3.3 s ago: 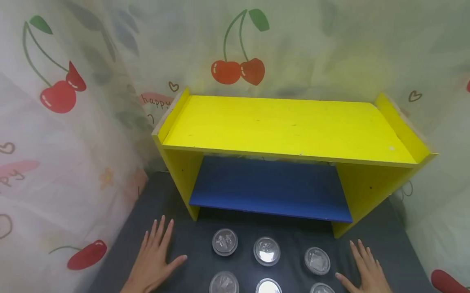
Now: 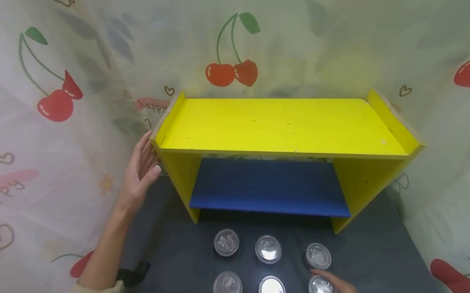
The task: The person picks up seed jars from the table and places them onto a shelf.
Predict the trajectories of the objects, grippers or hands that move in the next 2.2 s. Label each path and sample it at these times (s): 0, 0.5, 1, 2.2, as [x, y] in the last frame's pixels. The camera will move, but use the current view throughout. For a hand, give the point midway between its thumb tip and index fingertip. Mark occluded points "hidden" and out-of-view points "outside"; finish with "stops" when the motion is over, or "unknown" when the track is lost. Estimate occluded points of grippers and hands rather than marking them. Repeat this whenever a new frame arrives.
clear lidded seed jar with orange label: [321, 286] [319, 276] [302, 260] [274, 223]
left hand: [159, 148] [159, 141] [156, 131] [166, 118]
right hand: [312, 278] [308, 268] [292, 255] [267, 220]

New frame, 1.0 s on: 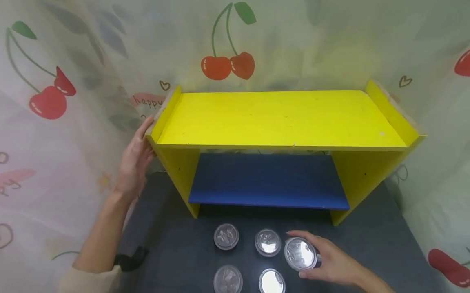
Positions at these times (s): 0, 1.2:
clear lidded seed jar with orange label: [300, 254] [274, 218]
left hand: [151, 128] [161, 114]
right hand: [291, 248] [265, 216]

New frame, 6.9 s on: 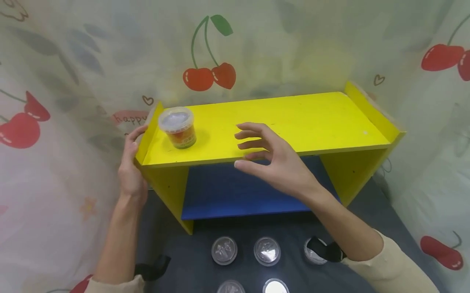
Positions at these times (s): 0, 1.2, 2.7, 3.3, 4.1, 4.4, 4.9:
right hand: [236, 147] [280, 186] [307, 218] [311, 233] [314, 243] stops

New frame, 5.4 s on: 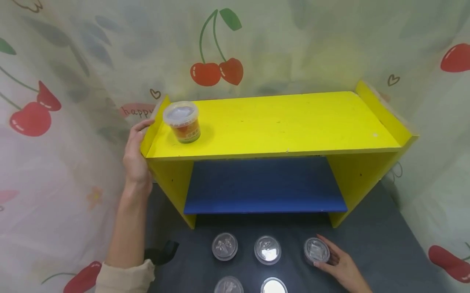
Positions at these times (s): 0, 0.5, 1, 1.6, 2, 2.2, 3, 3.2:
clear lidded seed jar with orange label: [316, 251] [317, 242] [313, 233] [311, 224] [307, 216] [306, 212] [299, 186] [297, 182]
right hand: [312, 243] [313, 234] [310, 224] [308, 215] [304, 209] [303, 206] [298, 180] [296, 176]

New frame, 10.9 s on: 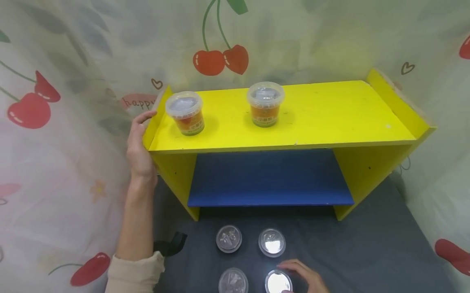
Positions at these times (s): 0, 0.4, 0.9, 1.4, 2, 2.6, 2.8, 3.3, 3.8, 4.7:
clear lidded seed jar with orange label: [278, 282] [278, 282] [278, 282] [278, 282] [278, 282] [279, 277] [280, 274] [287, 256] [293, 239] [318, 203]
right hand: [279, 274] [276, 278] [274, 275] [274, 274] [275, 275] [276, 269] [277, 268] [284, 251] [290, 234] [311, 194]

